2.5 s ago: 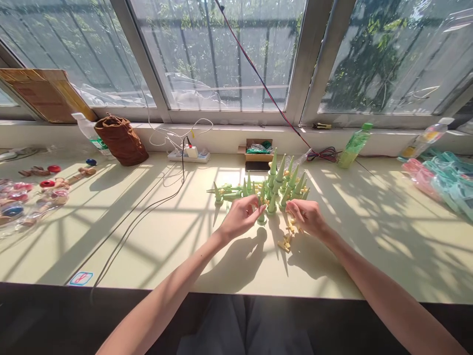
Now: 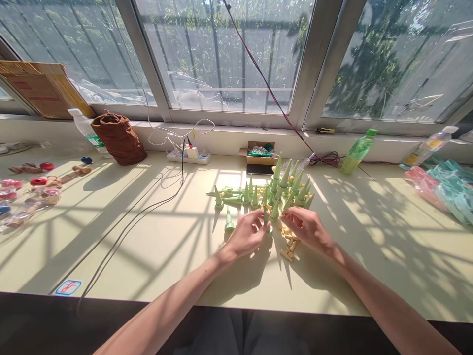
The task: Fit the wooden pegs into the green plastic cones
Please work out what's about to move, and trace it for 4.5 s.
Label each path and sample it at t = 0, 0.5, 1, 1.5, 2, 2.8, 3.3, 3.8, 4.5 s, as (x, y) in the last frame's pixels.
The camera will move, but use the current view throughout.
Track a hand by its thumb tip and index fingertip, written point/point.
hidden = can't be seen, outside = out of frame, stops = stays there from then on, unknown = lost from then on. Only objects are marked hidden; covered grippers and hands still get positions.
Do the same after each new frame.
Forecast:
small wooden peg: (282, 219) (299, 208) (288, 216) (279, 224) (278, 222) (275, 222) (276, 223) stops
left hand: (273, 223)/(272, 222) (270, 214)/(266, 217) (272, 216)/(268, 220) (277, 219)/(272, 222) (275, 217)/(269, 219) (272, 223)/(271, 222) (273, 224)/(271, 224) (273, 222)/(270, 222) (275, 231)/(278, 230)
right hand: (284, 218)/(284, 220) (300, 208)/(301, 205) (289, 218)/(289, 216) (283, 225)/(281, 224) (284, 223)/(280, 221) (281, 222)/(281, 228) (280, 221)/(285, 233) (280, 221)/(282, 230) (280, 221)/(290, 237)

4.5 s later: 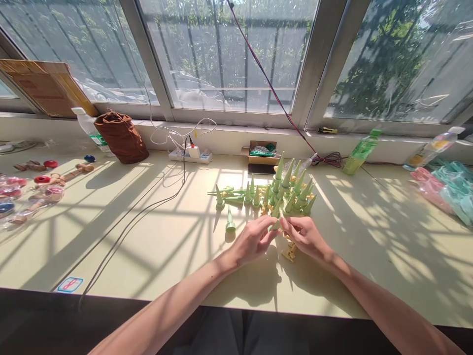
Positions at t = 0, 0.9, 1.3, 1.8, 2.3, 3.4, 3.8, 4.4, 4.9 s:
left hand: (277, 231)/(279, 230) (273, 226)/(281, 217) (278, 221)/(271, 230) (277, 231)/(277, 223) (272, 216)/(270, 223) (276, 230)/(278, 224) (273, 216)/(270, 227) (279, 229)/(273, 227) (277, 229)/(278, 221)

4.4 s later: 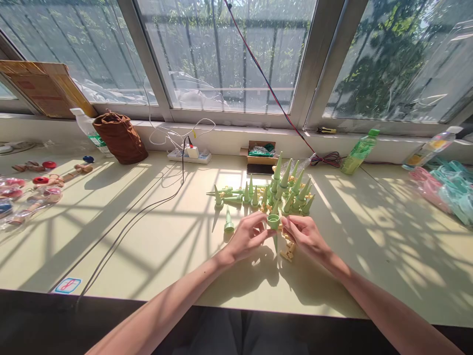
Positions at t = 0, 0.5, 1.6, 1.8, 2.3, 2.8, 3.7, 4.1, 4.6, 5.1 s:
left hand: (277, 230)/(272, 228) (275, 229)/(276, 221) (275, 229)/(274, 230) (275, 230)/(277, 226) (271, 215)/(268, 233) (277, 225)/(270, 229) (268, 212)/(268, 232) (272, 221)/(267, 234) (277, 232)/(273, 229) (273, 225)/(270, 219)
right hand: (283, 221)/(295, 237) (283, 219)/(292, 235) (280, 222)/(290, 238) (281, 220)/(289, 237) (284, 220)/(290, 232) (282, 222)/(294, 237) (282, 222)/(288, 235) (280, 227)/(282, 237) (280, 223)/(288, 239) (282, 220)/(291, 233)

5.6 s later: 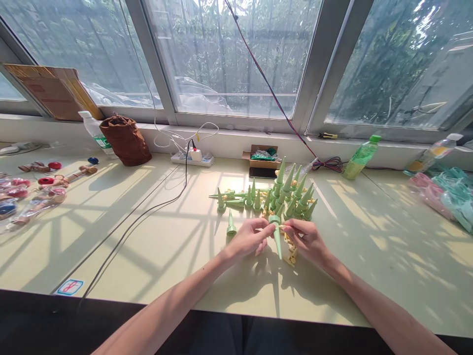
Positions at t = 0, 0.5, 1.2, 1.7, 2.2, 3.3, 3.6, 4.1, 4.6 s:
green plastic cone: (276, 232) (277, 233) (280, 223) (277, 232) (277, 229) (279, 229) (279, 232) (278, 232) (278, 225)
left hand: (278, 226)/(271, 238) (280, 232)/(272, 233) (279, 229)/(275, 224) (276, 224)/(274, 242) (280, 233)/(275, 238) (278, 224)/(274, 243) (280, 229)/(271, 241) (283, 239)/(281, 231) (276, 224)/(272, 232)

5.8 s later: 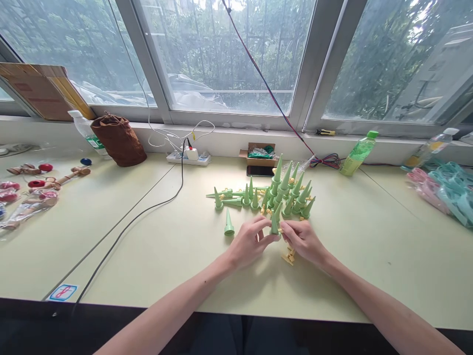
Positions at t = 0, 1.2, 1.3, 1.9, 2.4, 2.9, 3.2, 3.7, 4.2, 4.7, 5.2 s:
green plastic cone: (276, 222) (274, 226) (274, 227) (269, 234) (272, 229) (277, 227) (274, 221) (274, 224) (275, 229) (276, 229) (273, 228)
small wooden peg: (280, 231) (278, 230) (278, 231) (275, 233) (277, 230) (277, 229) (278, 228) (278, 230) (278, 235) (278, 240) (276, 230)
left hand: (280, 236)/(278, 235) (277, 228)/(278, 237) (278, 229)/(279, 238) (276, 231)/(273, 242) (278, 228)/(274, 235) (278, 232)/(282, 231) (275, 226)/(281, 222) (275, 228)/(280, 231) (277, 234)/(280, 243) (279, 238)/(278, 252) (276, 231)/(276, 232)
right hand: (282, 223)/(290, 242) (279, 229)/(288, 241) (279, 230)/(288, 241) (276, 236)/(288, 246) (279, 228)/(287, 240) (280, 224)/(285, 241) (280, 224)/(285, 237) (278, 229)/(286, 241) (277, 237)/(294, 246) (274, 245)/(288, 251) (277, 234)/(291, 244)

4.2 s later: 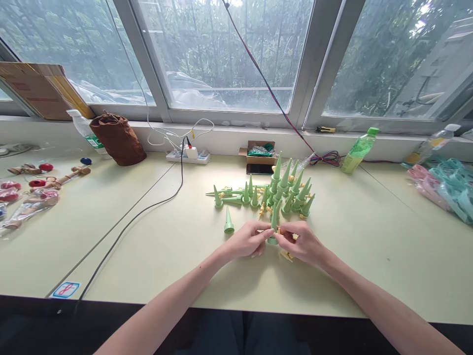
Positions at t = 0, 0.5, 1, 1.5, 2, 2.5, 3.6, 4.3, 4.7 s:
green plastic cone: (274, 227) (276, 227) (272, 225) (264, 223) (261, 219) (261, 221) (261, 219) (262, 220) (266, 224)
small wooden peg: (277, 233) (277, 238) (276, 227) hidden hidden hidden (266, 221) (266, 220) (268, 226)
left hand: (276, 231)/(280, 240) (279, 235)/(277, 249) (275, 229)/(275, 230) (267, 227)/(266, 227) (263, 225)/(262, 223) (266, 227)/(264, 220) (266, 224)/(267, 223) (262, 207)/(267, 215) (262, 207)/(271, 213)
right hand: (276, 235)/(293, 243) (273, 242)/(287, 249) (276, 231)/(290, 241) (285, 218)/(303, 227) (286, 222)/(288, 226) (285, 229)/(284, 230) (281, 223)/(280, 225) stops

